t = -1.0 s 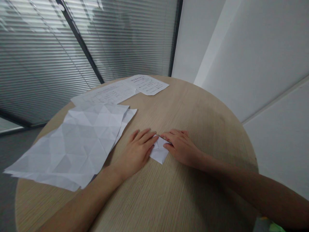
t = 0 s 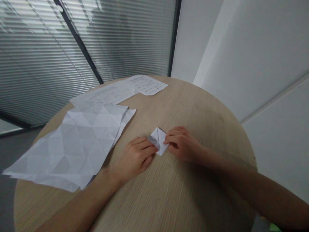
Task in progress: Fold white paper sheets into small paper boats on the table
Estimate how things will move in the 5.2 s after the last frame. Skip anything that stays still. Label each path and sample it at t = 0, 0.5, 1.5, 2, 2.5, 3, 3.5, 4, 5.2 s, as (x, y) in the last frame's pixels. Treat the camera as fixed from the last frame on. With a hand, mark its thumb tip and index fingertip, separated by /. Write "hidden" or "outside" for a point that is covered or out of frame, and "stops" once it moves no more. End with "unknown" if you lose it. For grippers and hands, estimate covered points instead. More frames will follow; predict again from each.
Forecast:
small folded white paper boat: (159, 140) (159, 141) (161, 146) (159, 146) (161, 141) (158, 144) (157, 141) (157, 141) (157, 147)
left hand: (153, 151)/(159, 152) (153, 145)/(155, 131) (160, 153)/(156, 143) (152, 144)/(148, 149) (162, 153)/(155, 149) (163, 152)/(156, 145) (151, 142)/(155, 136) (154, 150)/(157, 145) (153, 154)/(158, 155)
right hand: (168, 145)/(165, 147) (167, 139)/(161, 129) (164, 151)/(160, 145) (161, 145)/(168, 152) (163, 141)/(166, 147) (156, 153)/(158, 144) (161, 142)/(161, 139) (160, 149)/(160, 145) (164, 150)/(162, 156)

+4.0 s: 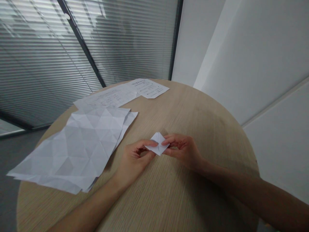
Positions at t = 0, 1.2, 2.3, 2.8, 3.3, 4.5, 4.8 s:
small folded white paper boat: (158, 144) (158, 150) (159, 154) stops
left hand: (156, 152)/(158, 147) (154, 157)/(159, 158) (153, 154)/(155, 157) stops
right hand: (161, 152)/(161, 148) (166, 153)/(163, 159) (164, 150)/(166, 155) (164, 159)/(164, 155) (162, 155)/(164, 154) (161, 153)/(160, 153) (161, 155)/(162, 156)

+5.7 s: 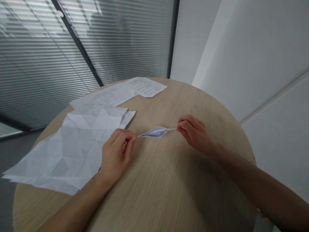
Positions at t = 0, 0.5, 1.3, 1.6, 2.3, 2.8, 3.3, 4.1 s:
small folded white paper boat: (157, 132) (158, 134) (192, 111) stops
creased white paper sheet: (74, 146) (74, 146) (74, 146) (69, 145) (65, 144) (64, 140) (122, 148) (156, 160)
left hand: (134, 138)/(135, 140) (137, 137)/(138, 142) (131, 141)/(126, 137) (118, 142)/(109, 138) (109, 144)/(107, 141) (98, 140)/(101, 134) (168, 164)/(166, 153) (157, 173)/(154, 143)
right hand: (178, 128)/(178, 131) (179, 129)/(178, 132) (204, 110)/(204, 111) (203, 111)/(203, 113) (199, 110)/(201, 109) (195, 112)/(197, 111) (197, 114)/(195, 109) (170, 169)/(161, 144)

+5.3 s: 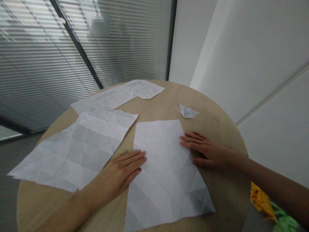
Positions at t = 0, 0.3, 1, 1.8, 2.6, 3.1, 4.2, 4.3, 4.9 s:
creased white paper sheet: (164, 166) (164, 165) (163, 167) (164, 141) (163, 151) (163, 154) (161, 148) (161, 147) (160, 136)
left hand: (140, 171)/(149, 161) (132, 204)/(147, 163) (133, 172)/(148, 160) (139, 150)/(152, 137) (157, 167)/(155, 143) (154, 179)/(152, 141) (142, 157)/(154, 153) (142, 157)/(153, 153) (146, 144)/(150, 130)
right hand: (192, 163)/(180, 144) (189, 161)/(179, 144) (195, 159)/(181, 146) (187, 146)/(183, 133) (164, 163)/(158, 141) (186, 183)/(168, 151) (197, 183)/(172, 150) (188, 170)/(171, 149) (174, 139)/(169, 119)

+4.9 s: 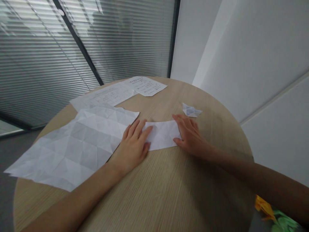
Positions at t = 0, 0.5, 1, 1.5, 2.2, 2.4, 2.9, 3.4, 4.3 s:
left hand: (147, 142)/(151, 128) (155, 148)/(152, 130) (151, 148)/(148, 132) (152, 148)/(144, 128) (156, 150)/(159, 145) (158, 154)/(160, 145) (160, 158)/(161, 152) (152, 148)/(156, 148) (154, 162)/(163, 147)
right hand: (175, 138)/(171, 117) (157, 148)/(154, 130) (171, 144)/(167, 127) (158, 129)/(153, 122) (184, 147)/(173, 144) (181, 148)/(171, 144) (183, 149)/(179, 150) (184, 145)/(192, 121) (171, 149)/(164, 130)

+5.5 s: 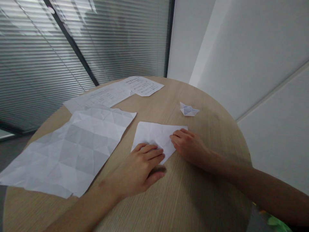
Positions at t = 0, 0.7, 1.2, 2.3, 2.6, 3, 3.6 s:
left hand: (164, 173)/(169, 160) (151, 150)/(153, 135) (162, 161)/(154, 152) (163, 162)/(156, 146) (164, 162)/(159, 146) (162, 162)/(156, 140) (160, 161)/(150, 140)
right hand: (174, 143)/(173, 145) (166, 163)/(161, 140) (164, 155)/(161, 140) (166, 137)/(158, 130) (165, 144)/(159, 144) (172, 147)/(160, 143) (171, 137)/(171, 127)

